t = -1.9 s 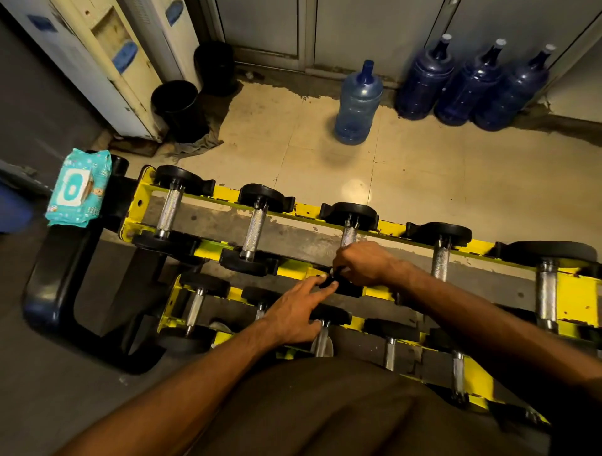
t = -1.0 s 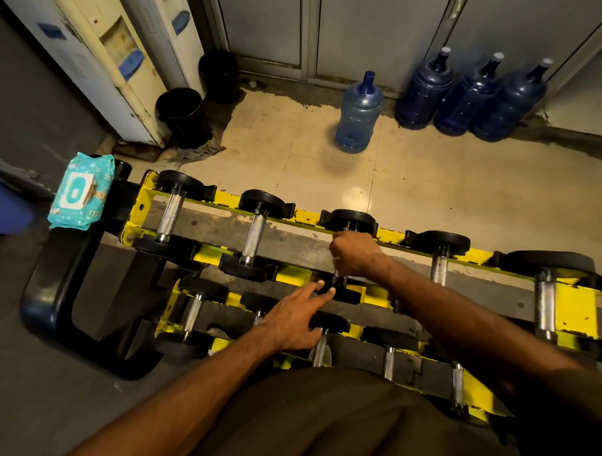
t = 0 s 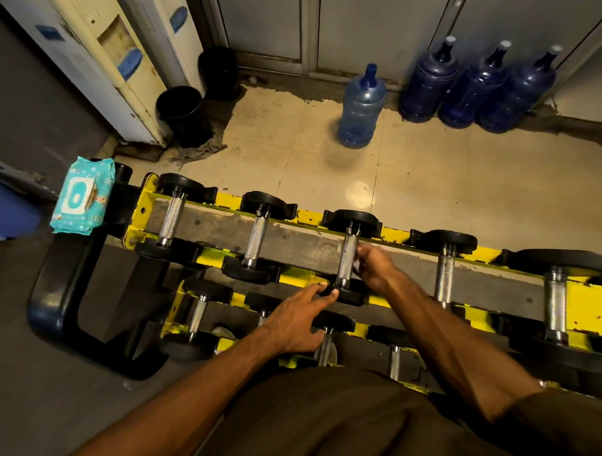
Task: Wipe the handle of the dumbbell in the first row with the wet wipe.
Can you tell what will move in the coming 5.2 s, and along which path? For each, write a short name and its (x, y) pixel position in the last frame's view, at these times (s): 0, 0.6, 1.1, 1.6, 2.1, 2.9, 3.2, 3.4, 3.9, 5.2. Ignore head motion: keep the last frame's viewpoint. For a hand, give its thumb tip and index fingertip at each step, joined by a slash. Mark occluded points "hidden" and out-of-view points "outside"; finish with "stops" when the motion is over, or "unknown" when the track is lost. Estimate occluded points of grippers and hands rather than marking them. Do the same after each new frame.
small white wet wipe: (357, 262) (350, 233) (349, 238) (349, 244) (359, 249) (362, 273) (363, 291) (357, 309) (395, 353) (448, 299)
left hand: (325, 331)/(336, 287) (325, 329)/(337, 286) (318, 324)/(334, 292) (319, 326)/(335, 287) (321, 323)/(335, 285) (330, 317)/(335, 285) (354, 317)/(343, 281) (366, 325)/(352, 290) (386, 352)/(386, 346) (435, 343)/(435, 311)
right hand: (358, 254)/(349, 248) (351, 247)/(353, 229) (325, 278)/(328, 270) (353, 250)/(350, 241) (358, 248)/(358, 243) (361, 274)/(363, 260) (365, 284)/(363, 279) (356, 308)/(355, 305) (399, 347)/(401, 338) (439, 302)/(434, 298)

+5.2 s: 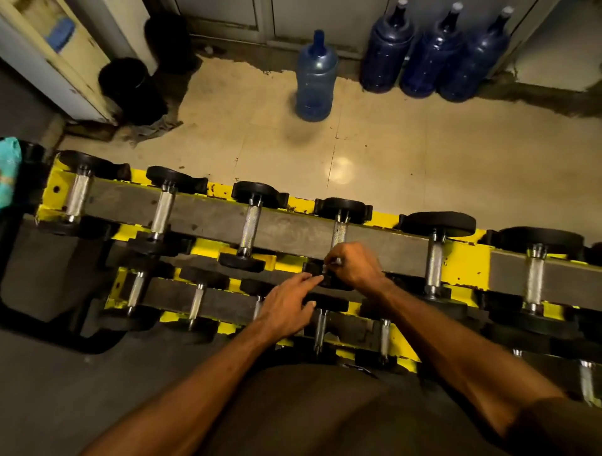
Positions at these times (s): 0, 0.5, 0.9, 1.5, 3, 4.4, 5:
small white wet wipe: (337, 261) (342, 265) (346, 268) (338, 239) (338, 233) (343, 235) (343, 260)
left hand: (315, 300)/(320, 272) (310, 292)/(324, 271) (314, 292)/(332, 270) stops
right hand: (327, 265)/(325, 261) (331, 266)/(331, 264) (347, 267)/(342, 263) (337, 244)/(338, 240) (339, 234)/(340, 230) (344, 234)/(345, 233) (344, 262)/(347, 259)

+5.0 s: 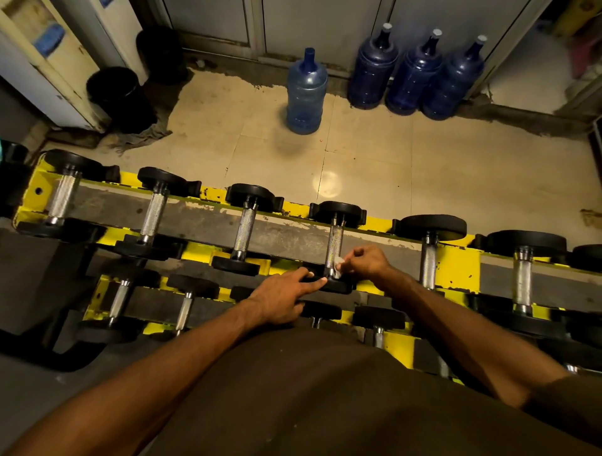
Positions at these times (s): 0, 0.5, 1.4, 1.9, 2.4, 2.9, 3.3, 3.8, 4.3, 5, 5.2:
small white wet wipe: (340, 263) (332, 240) (342, 255) (341, 257) (343, 242) (344, 228) (345, 234) (344, 254) (329, 218) hidden hidden
right hand: (340, 265)/(344, 263) (331, 249)/(331, 242) (342, 254)/(343, 260) (345, 255)/(346, 254) (327, 245)/(325, 232) (347, 226)/(350, 223) (345, 239)/(342, 235) (344, 258)/(344, 257) (335, 233)/(330, 220) (322, 266)/(323, 257) (328, 241)/(326, 232)

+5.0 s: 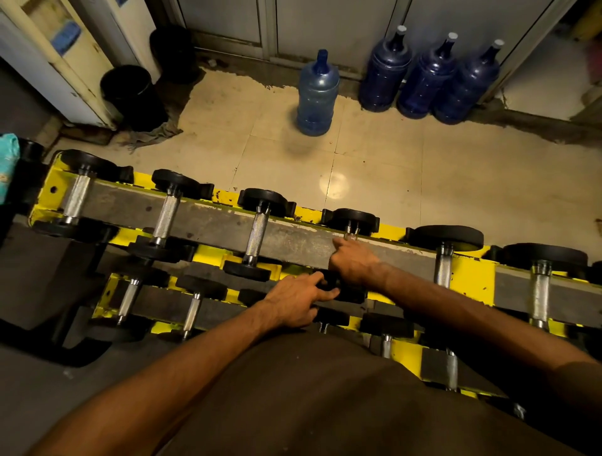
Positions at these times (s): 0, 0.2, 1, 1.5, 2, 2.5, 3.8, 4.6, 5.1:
small white wet wipe: hidden hidden (359, 245) (356, 253) (358, 246) (355, 262) hidden (352, 281) (354, 281)
right hand: (334, 274)/(335, 265) (341, 248)/(338, 240) (357, 249)/(353, 247) (360, 242)/(349, 235) (357, 250)/(358, 245) (356, 269)/(357, 264) (334, 260)/(336, 256) (353, 283)/(354, 279) (354, 284)/(353, 280)

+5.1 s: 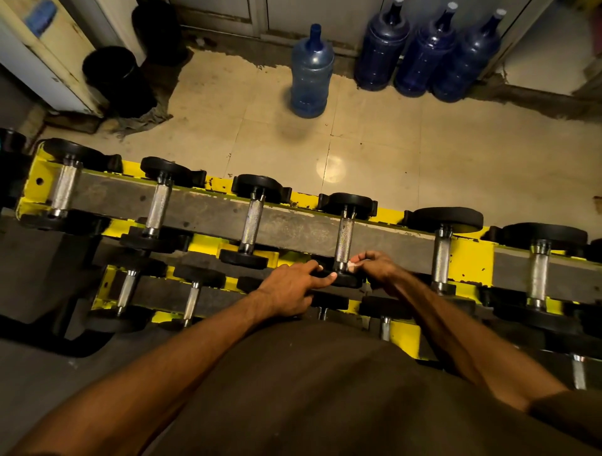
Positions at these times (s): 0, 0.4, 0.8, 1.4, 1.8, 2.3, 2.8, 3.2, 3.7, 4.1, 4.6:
small white wet wipe: (352, 266) (338, 257) (343, 259) (349, 262) (352, 258) (356, 225) (334, 220) (345, 223) (358, 226) (356, 238) (354, 252)
right hand: (353, 270)/(351, 265) (328, 261)/(325, 258) (330, 267)/(330, 261) (353, 269)/(353, 264) (355, 259)/(354, 254) (353, 224)/(359, 217) (342, 245)/(337, 223) (331, 238)/(330, 230) (357, 225)/(360, 219) (354, 231)/(344, 233) (357, 251)/(350, 254)

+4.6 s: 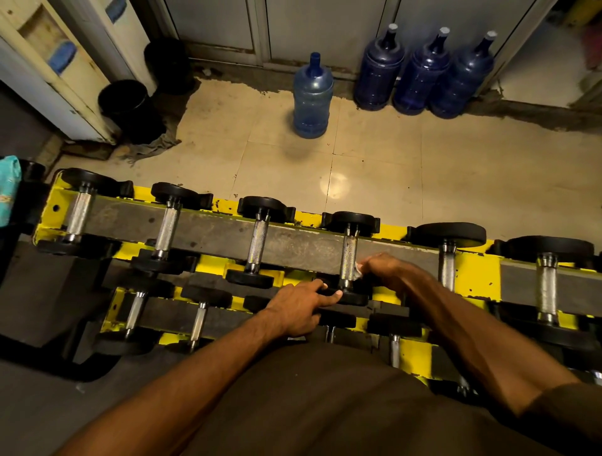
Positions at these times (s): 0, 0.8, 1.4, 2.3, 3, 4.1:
small white wet wipe: (358, 269) (334, 239) (346, 261) (443, 267) hidden (460, 306)
left hand: (322, 313)/(342, 287) (320, 313)/(342, 288) (323, 312)/(343, 288) (402, 321)/(412, 299) (448, 343)/(445, 310) (451, 339)/(446, 311)
right hand: (362, 269)/(355, 271) (344, 249)/(341, 244) (346, 264)/(347, 262) (442, 270)/(444, 262) (448, 305)/(440, 301) (461, 309)/(457, 310)

